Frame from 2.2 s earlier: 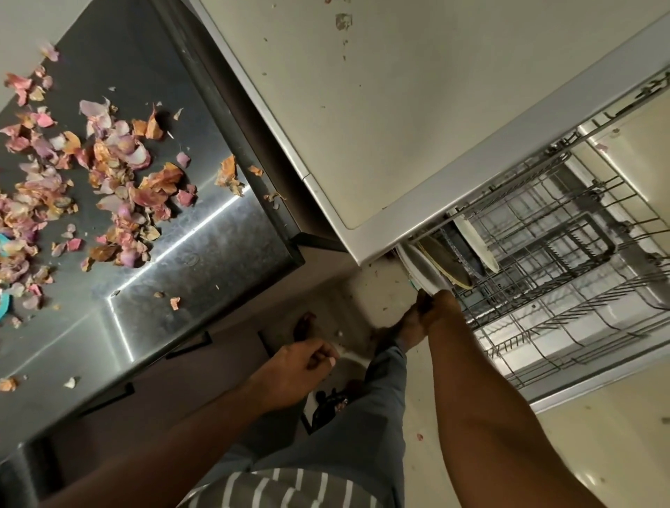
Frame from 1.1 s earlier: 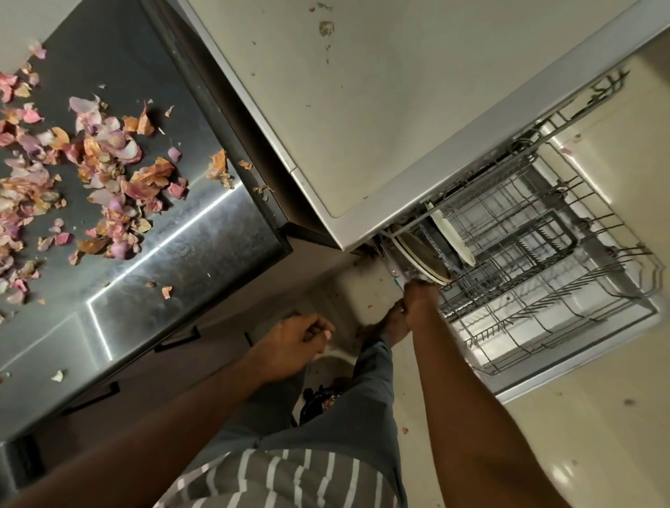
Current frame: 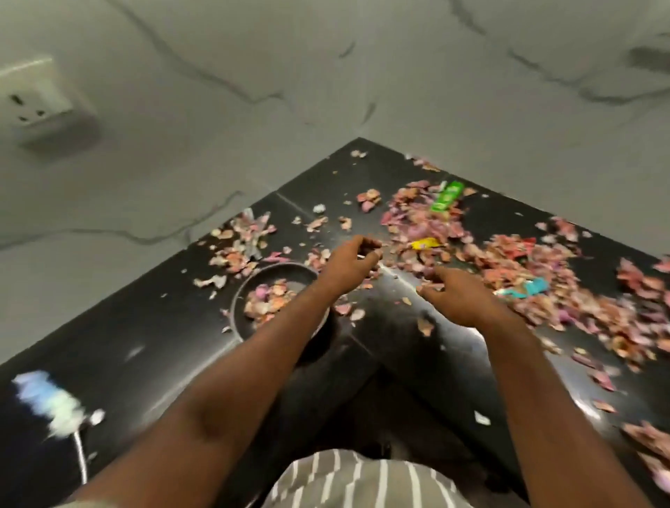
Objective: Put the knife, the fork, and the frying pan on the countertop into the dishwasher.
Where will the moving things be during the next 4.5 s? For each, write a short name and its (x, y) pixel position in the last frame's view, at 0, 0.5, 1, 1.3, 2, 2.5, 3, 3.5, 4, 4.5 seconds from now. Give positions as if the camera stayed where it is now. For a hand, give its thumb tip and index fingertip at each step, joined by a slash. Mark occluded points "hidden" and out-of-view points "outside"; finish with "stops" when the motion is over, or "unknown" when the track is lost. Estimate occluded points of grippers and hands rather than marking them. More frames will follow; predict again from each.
steel knife and fork bunch: (249, 226) (249, 226) (246, 223) (264, 225) (267, 227) (232, 225) (230, 232) (237, 222) (242, 228) (353, 211)
left hand: (376, 254)/(376, 249) (245, 249)/(243, 244) (258, 242)/(238, 243) (264, 249)/(239, 244) (264, 262)/(242, 238) (237, 238)/(235, 247) (228, 216)/(228, 226) (262, 241)/(242, 240) (253, 247)/(244, 251) (353, 234)/(360, 255)
right hand: (417, 289)/(423, 278) (353, 301)/(367, 290) (361, 304)/(366, 296) (365, 304)/(367, 294) (363, 302)/(366, 296) (363, 309)/(370, 287) (358, 312)/(373, 278) (368, 312)/(374, 281) (368, 313)/(371, 281) (390, 262)/(379, 280)

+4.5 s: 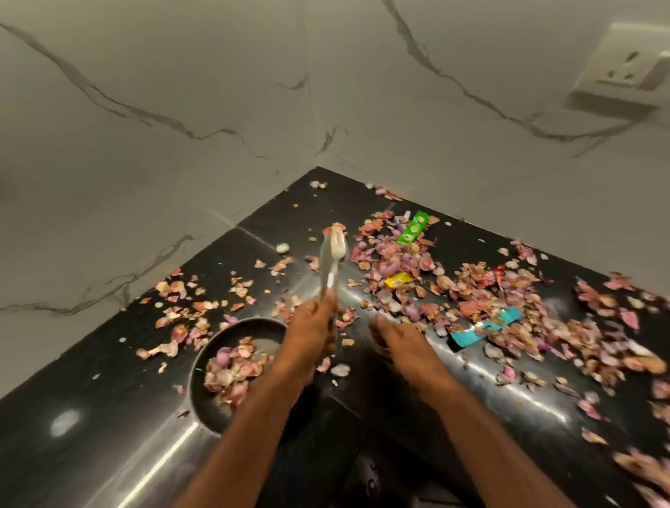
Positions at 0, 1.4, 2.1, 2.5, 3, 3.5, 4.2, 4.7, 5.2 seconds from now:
steel knife and fork bunch: (331, 264) outside hidden outside outside outside outside stops
left hand: (332, 288)/(343, 312) outside outside outside outside outside outside outside (465, 463)/(475, 464)
right hand: (374, 315)/(363, 332) outside unknown

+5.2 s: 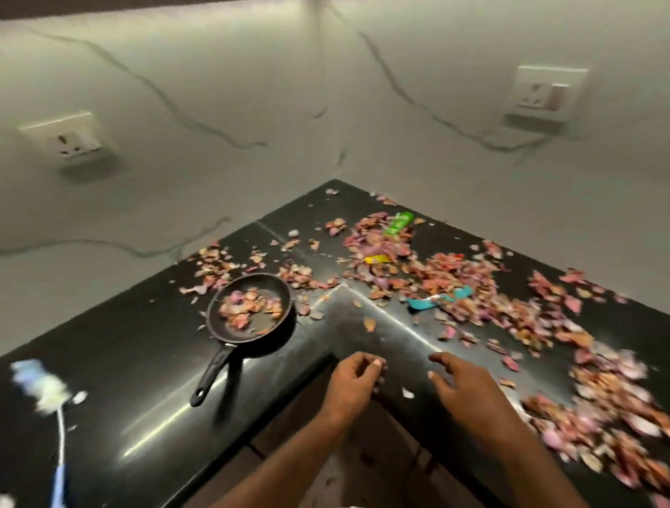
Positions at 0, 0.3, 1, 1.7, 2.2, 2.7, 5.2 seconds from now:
dark frying pan: (249, 309) (247, 309) (340, 269) outside hidden outside hidden
left hand: (379, 364)/(386, 365) (299, 332)/(287, 315) (341, 306)/(341, 304) outside unknown
right hand: (428, 374)/(426, 356) (414, 371)/(418, 372) (424, 380)/(428, 353) outside unknown

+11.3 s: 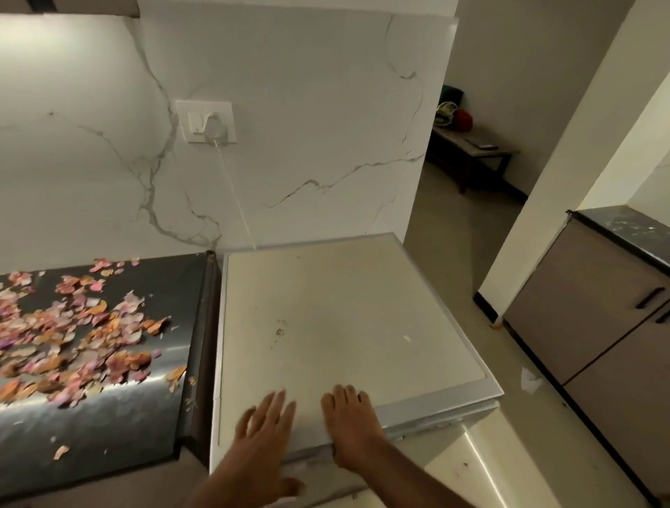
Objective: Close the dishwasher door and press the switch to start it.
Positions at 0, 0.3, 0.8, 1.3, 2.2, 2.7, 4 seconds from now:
steel dishwasher door: (393, 445) (384, 452) (371, 460) (369, 459) (368, 461) (375, 462) (373, 463)
left hand: (310, 474)/(291, 388) (239, 494)/(255, 420) (251, 494)/(257, 424) (297, 477)/(286, 437) (235, 478)/(248, 413) (246, 477)/(254, 407) (253, 478)/(257, 409)
right hand: (342, 443)/(333, 399) (338, 455)/(333, 408) (337, 466)/(334, 422) (357, 454)/(359, 417) stops

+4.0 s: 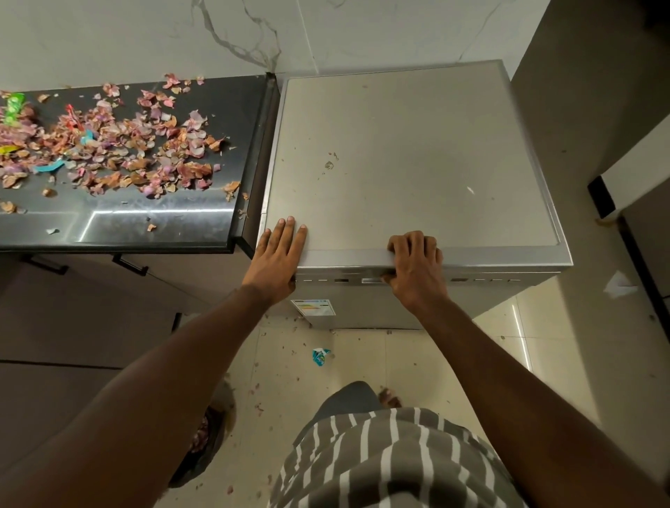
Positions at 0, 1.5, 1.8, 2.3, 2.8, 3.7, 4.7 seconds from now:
left hand: (292, 279)/(298, 225) (317, 208)/(302, 218) (297, 81)/(290, 87) outside (311, 44)/(310, 42) (291, 276)/(306, 214) (293, 283)/(303, 223)
right hand: (384, 281)/(394, 251) (388, 191)/(395, 158) (384, 186)/(393, 159) unknown

